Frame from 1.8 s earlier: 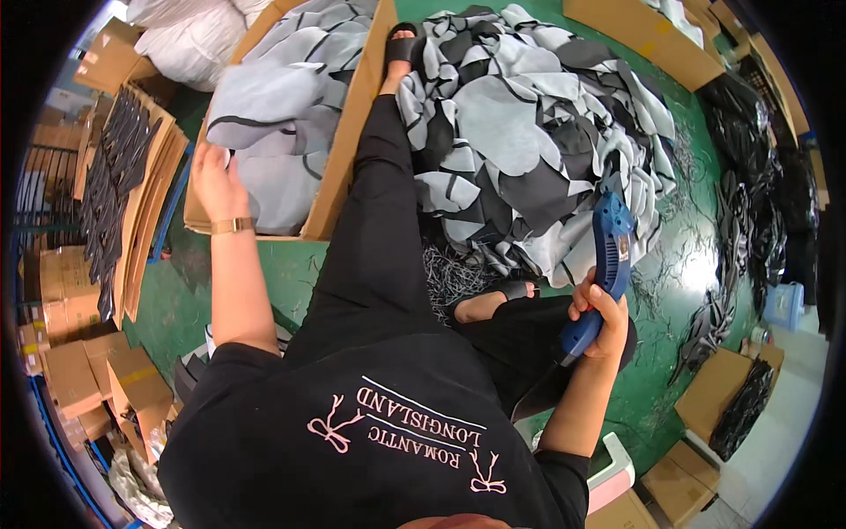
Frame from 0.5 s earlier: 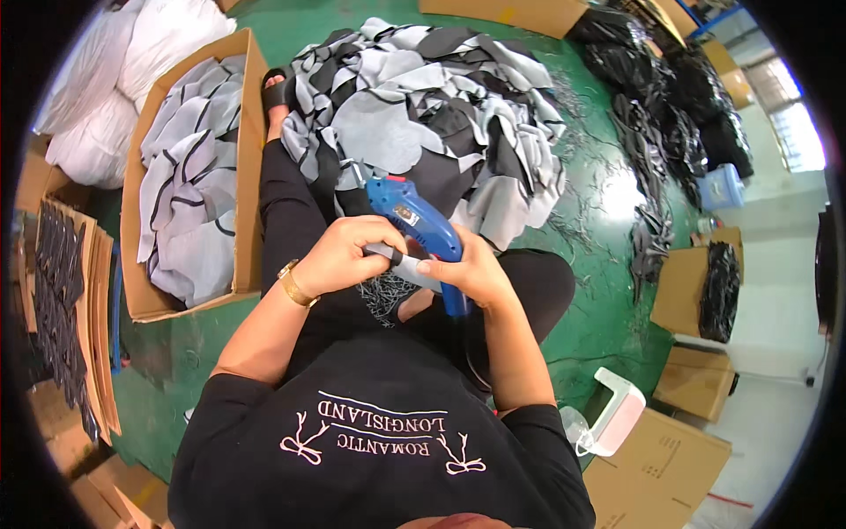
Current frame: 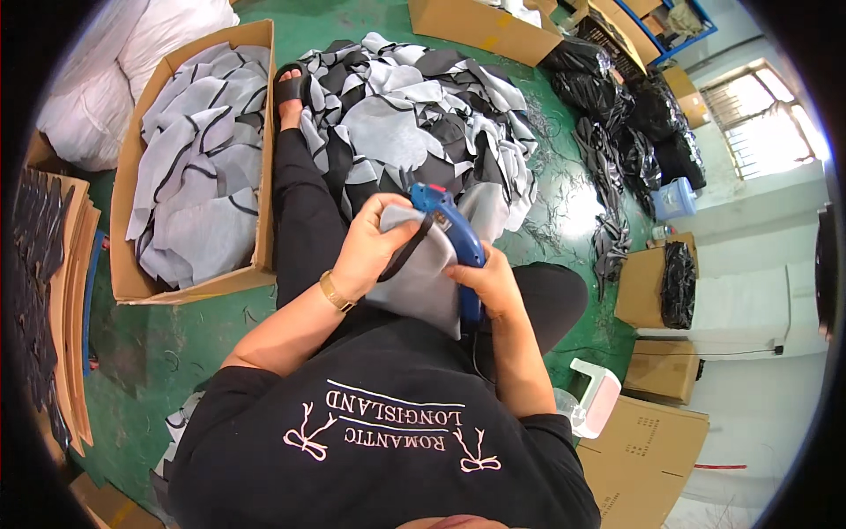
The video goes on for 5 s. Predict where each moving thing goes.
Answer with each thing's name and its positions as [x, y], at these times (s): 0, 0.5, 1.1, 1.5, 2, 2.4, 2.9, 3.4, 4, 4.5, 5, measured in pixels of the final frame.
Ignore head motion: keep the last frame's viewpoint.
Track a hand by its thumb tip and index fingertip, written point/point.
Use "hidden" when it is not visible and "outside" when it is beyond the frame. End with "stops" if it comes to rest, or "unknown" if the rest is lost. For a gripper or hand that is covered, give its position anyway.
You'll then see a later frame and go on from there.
blue electric scissors: [457, 235] [474, 216] [453, 207] [479, 236] [471, 239] [478, 242] [483, 250] [491, 214] [477, 206] [500, 250] [495, 250]
gray fabric piece with black stripe: [416, 267] [409, 257] [427, 207] [411, 144] [407, 147] [423, 157] [436, 169] [455, 190] [469, 209] [464, 191] [463, 197]
left hand: [414, 222]/[413, 213] [399, 239]/[412, 236] [422, 208]/[421, 194] [417, 179]/[408, 164] [421, 186]/[413, 167] [424, 201]/[415, 173] [424, 216]/[427, 196] [434, 236]/[444, 217] [445, 185]/[449, 185] [449, 168]/[449, 160] [455, 178]/[457, 169]
right hand: [446, 271]/[451, 247] [458, 239]/[466, 228] [445, 237]/[452, 222] [477, 260]/[477, 248] [469, 264]/[473, 254] [476, 270]/[477, 258] [485, 280]/[482, 266] [483, 244]/[483, 233] [464, 238]/[475, 224] [502, 284]/[495, 272] [497, 288]/[489, 276]

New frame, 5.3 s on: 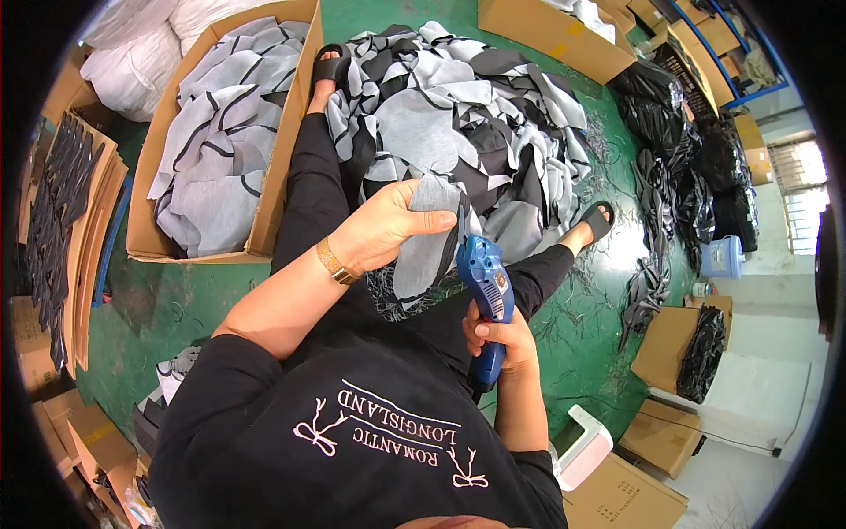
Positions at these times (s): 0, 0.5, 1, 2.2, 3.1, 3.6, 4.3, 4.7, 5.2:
blue electric scissors: [489, 291] [519, 274] [498, 289] [504, 245] [513, 262] [494, 289] [511, 288] [508, 223] [510, 251]
gray fabric piece with black stripe: [431, 238] [438, 238] [430, 219] [441, 255] [418, 209] [406, 197] [412, 215] [444, 234] [430, 242]
left hand: [452, 217]/[460, 200] [443, 197]/[452, 193] [444, 217]/[444, 202] [447, 271]/[454, 259] [431, 198]/[435, 190] [438, 203]/[441, 195] [437, 240]/[441, 215] [451, 259]/[461, 239] [431, 226]/[439, 213]
right hand: [481, 331]/[477, 320] [499, 310]/[502, 293] [484, 323]/[495, 306] [476, 280]/[493, 263] [495, 295]/[504, 278] [481, 326]/[486, 306] [501, 327]/[505, 304] [478, 264]/[494, 249] [492, 288]/[494, 273]

